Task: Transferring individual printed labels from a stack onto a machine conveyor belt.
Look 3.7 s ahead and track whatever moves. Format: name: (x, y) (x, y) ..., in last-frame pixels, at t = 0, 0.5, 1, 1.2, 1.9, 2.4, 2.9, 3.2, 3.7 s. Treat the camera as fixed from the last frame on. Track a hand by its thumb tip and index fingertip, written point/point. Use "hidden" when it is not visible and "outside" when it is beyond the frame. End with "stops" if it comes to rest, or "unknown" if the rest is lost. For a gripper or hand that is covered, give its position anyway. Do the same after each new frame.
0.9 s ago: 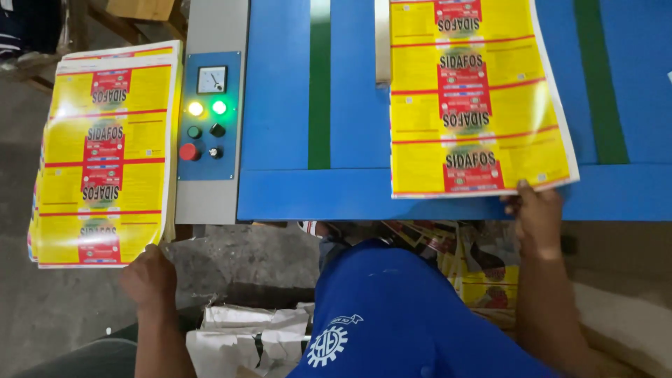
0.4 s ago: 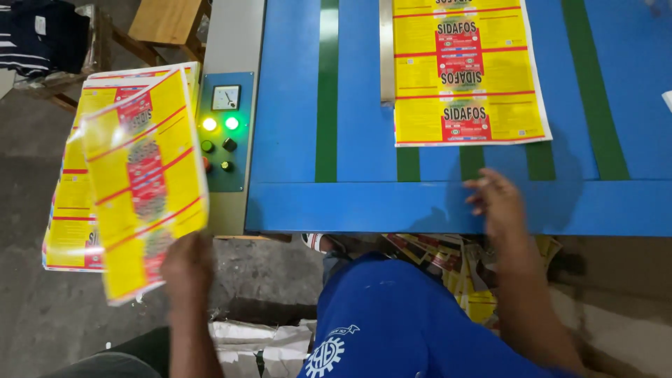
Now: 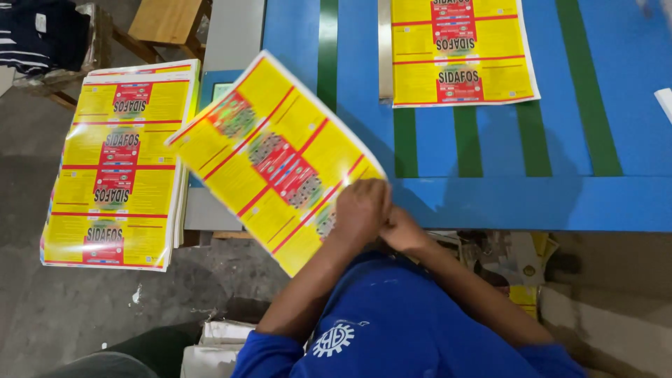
yellow and red SIDAFOS label sheet: (281, 168) (418, 131) (472, 129) (461, 98) (436, 13) (436, 13) (436, 13) hidden hidden
yellow and red SIDAFOS label sheet: (118, 167) (118, 167) (120, 154) (123, 157) (219, 166) (364, 136) (482, 127) (465, 100) (463, 55)
yellow and red SIDAFOS label sheet: hidden hidden hidden hidden (117, 171) (117, 171) (116, 160) (123, 162) (174, 164)
left hand: (384, 194)/(378, 190) (187, 229)/(170, 222) (157, 247)/(155, 255) (155, 247)/(153, 254) (300, 200)/(297, 204) (278, 194)/(275, 186) (160, 253)/(159, 262) (158, 234)/(143, 248) (242, 213)/(241, 213)
right hand: (368, 229)/(366, 213) (511, 212)/(510, 209) (545, 229)/(543, 226) (518, 190)/(517, 187) (398, 207)/(394, 192) (453, 198)/(448, 201) (543, 224)/(543, 218) (512, 187)/(509, 185) (459, 187)/(457, 177)

